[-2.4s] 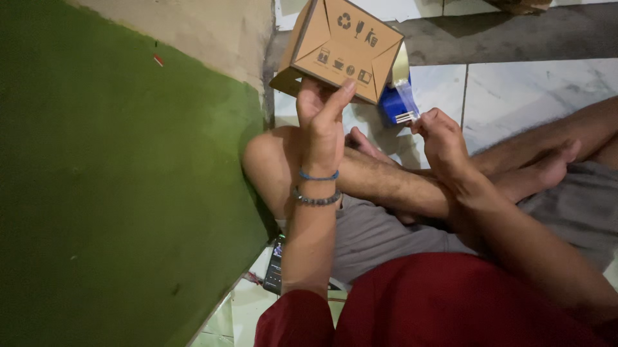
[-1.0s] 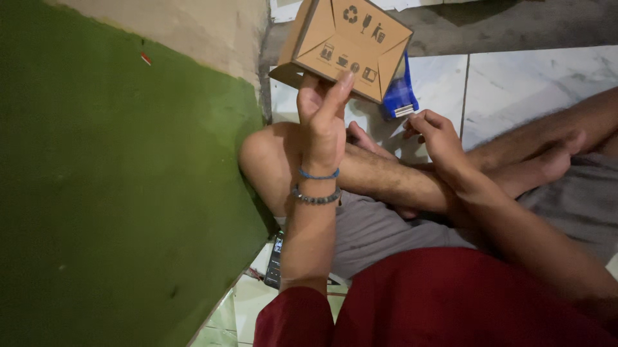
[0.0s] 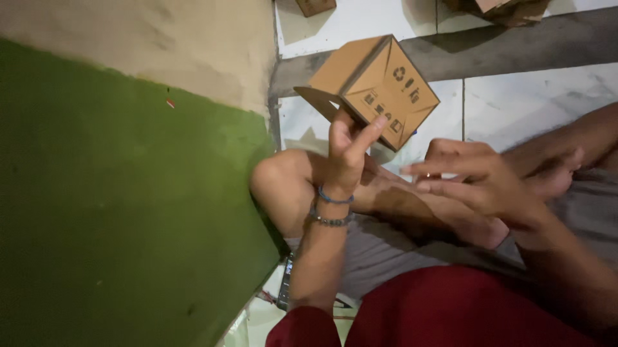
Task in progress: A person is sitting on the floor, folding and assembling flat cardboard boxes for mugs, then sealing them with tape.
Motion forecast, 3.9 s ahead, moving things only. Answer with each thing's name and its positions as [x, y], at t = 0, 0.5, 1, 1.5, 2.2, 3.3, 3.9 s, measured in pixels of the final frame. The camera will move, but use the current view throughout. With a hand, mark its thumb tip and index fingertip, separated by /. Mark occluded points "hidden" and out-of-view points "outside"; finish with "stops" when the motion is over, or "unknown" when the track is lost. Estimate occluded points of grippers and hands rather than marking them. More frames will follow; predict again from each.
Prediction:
brown cardboard mug box: [372, 92] [369, 87] [360, 84] [359, 93] [378, 110] hidden hidden
strip of clear tape: [421, 176] [419, 109] [415, 102] hidden hidden hidden hidden
left hand: [383, 123]/[382, 100] [397, 129]/[394, 112] [409, 133]/[400, 123] [391, 127]/[389, 145] [400, 123]/[391, 147] [362, 105]/[370, 91] [371, 102]/[379, 90]
right hand: [421, 194]/[405, 175] [425, 110]/[438, 98] [421, 100]/[431, 93] [403, 112]/[418, 103] [409, 100]/[416, 75] unknown

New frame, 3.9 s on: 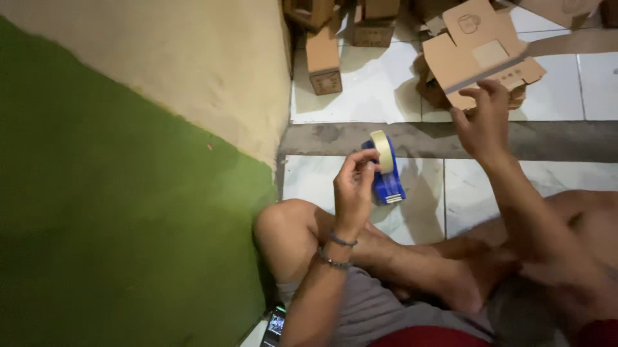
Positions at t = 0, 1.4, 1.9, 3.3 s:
brown cardboard mug box: [480, 56] [443, 192] [444, 164] [419, 150]
left hand: [371, 167]/[377, 159] [374, 179]/[406, 171] [412, 215]/[420, 195] [393, 181]/[356, 150]
right hand: [458, 111]/[466, 95] [520, 135]/[503, 117] [439, 186]/[491, 104] [465, 155]/[452, 156]

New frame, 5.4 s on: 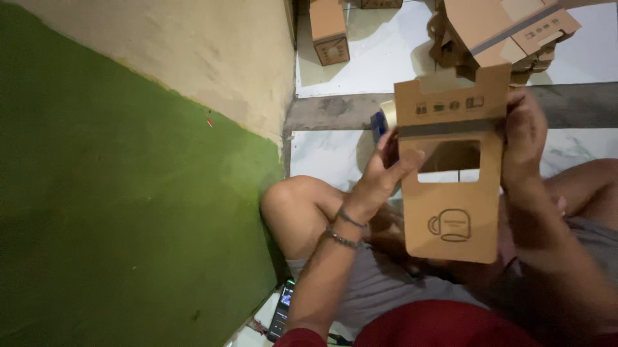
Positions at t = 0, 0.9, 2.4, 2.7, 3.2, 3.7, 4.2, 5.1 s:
brown cardboard mug box: [452, 162] [427, 138] [421, 144] [489, 73] [391, 120] [399, 145] [406, 126] [401, 113]
left hand: [415, 163]/[396, 128] [426, 174]/[384, 112] [388, 157]/[391, 158] [413, 173]/[411, 149] [407, 162]/[401, 148] [407, 187]/[412, 167] [409, 164]/[402, 142] [415, 167]/[407, 151]
right hand: [519, 117]/[499, 116] [467, 131]/[469, 118] [463, 148]/[471, 142] [522, 124]/[523, 125] [426, 170]/[427, 162] [450, 134]/[418, 117] [439, 134]/[433, 114] [430, 136]/[442, 99]

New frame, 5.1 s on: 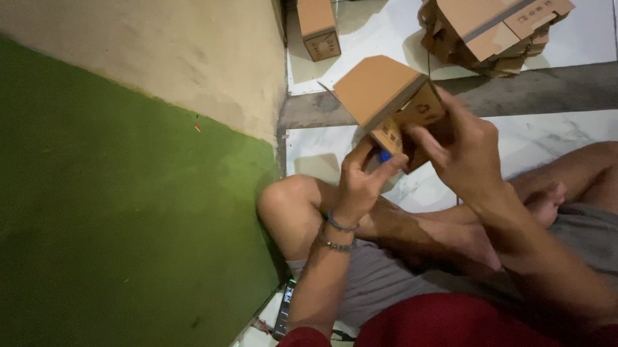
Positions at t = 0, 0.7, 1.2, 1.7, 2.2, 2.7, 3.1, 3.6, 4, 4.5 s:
brown cardboard mug box: [388, 108] [376, 124] [373, 140] [364, 143] [328, 115] [319, 118] [327, 119] [336, 116] [341, 117] [360, 126]
strip of clear tape: hidden hidden hidden hidden hidden [403, 147] [408, 161] [406, 171] [402, 171] [418, 186]
left hand: [405, 162]/[397, 146] [404, 178]/[403, 165] [388, 184]/[391, 169] [398, 187]/[401, 175] [349, 147]/[330, 122] [353, 149]/[338, 126] [357, 147]/[344, 126] [363, 148]/[348, 126] [364, 149]/[351, 127] [354, 155]/[355, 138]
right hand: [419, 129]/[429, 91] [396, 142]/[404, 84] [416, 146]/[391, 113] [397, 127]/[390, 127] [406, 161]/[407, 153] [412, 160]/[407, 168] [416, 170]/[417, 177] [412, 174]/[408, 183] [408, 174]/[403, 182] [423, 190]/[418, 187]

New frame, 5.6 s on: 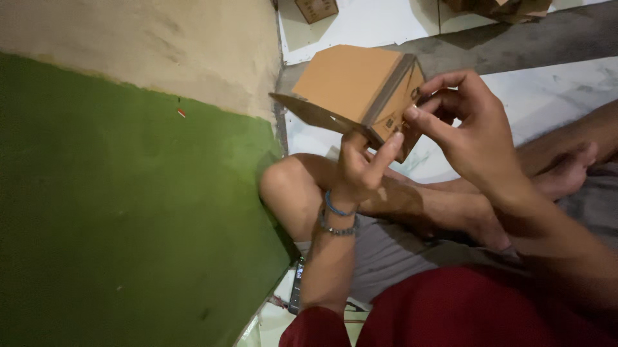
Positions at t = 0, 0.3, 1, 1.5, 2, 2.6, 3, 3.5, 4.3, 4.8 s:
brown cardboard mug box: [355, 98] [363, 105] [395, 120] [407, 30] outside outside stops
brown cardboard mug box: outside outside outside outside outside outside outside outside hidden [543, 100]
left hand: [399, 140]/[403, 146] [373, 134]/[374, 111] [404, 147]/[405, 132] [423, 138]/[433, 115] [366, 114]/[377, 102] [373, 112]/[385, 101] [380, 112]/[392, 102] [387, 115]/[398, 106] [326, 108]/[404, 91] [416, 136]/[424, 117]
right hand: [409, 113]/[428, 99] [407, 140]/[423, 107] [428, 93]/[424, 80] [482, 81]/[489, 29] [432, 11]/outside [468, 1]/outside [492, 1]/outside outside [575, 28]/[544, 43] [569, 43]/outside

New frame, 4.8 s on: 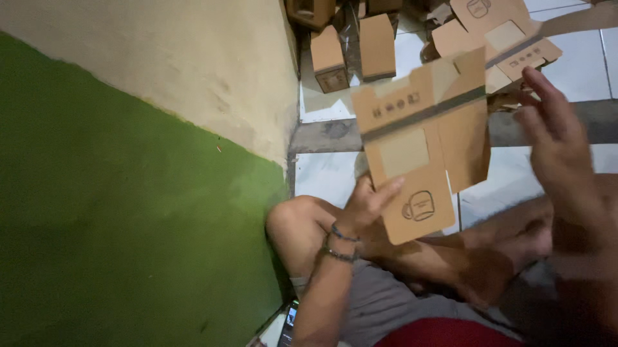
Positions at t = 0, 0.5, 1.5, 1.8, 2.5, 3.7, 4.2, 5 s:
brown cardboard mug box: [423, 143] [423, 161] [336, 171] [327, 167] [318, 199] [347, 187] [345, 159] [374, 154]
left hand: [403, 188]/[411, 175] [410, 210]/[424, 180] [368, 167]/[351, 145] [385, 173]/[324, 139] [408, 189]/[380, 139] [372, 171]/[365, 177] [380, 169]/[370, 139] [396, 185]/[364, 141]
right hand: [514, 130]/[520, 90] [442, 186]/[497, 104] [465, 151]/[458, 161] [444, 151]/[433, 146] [497, 142]/[475, 139] [470, 140]/[450, 138] [466, 126]/[476, 121] [423, 184]/[415, 172]

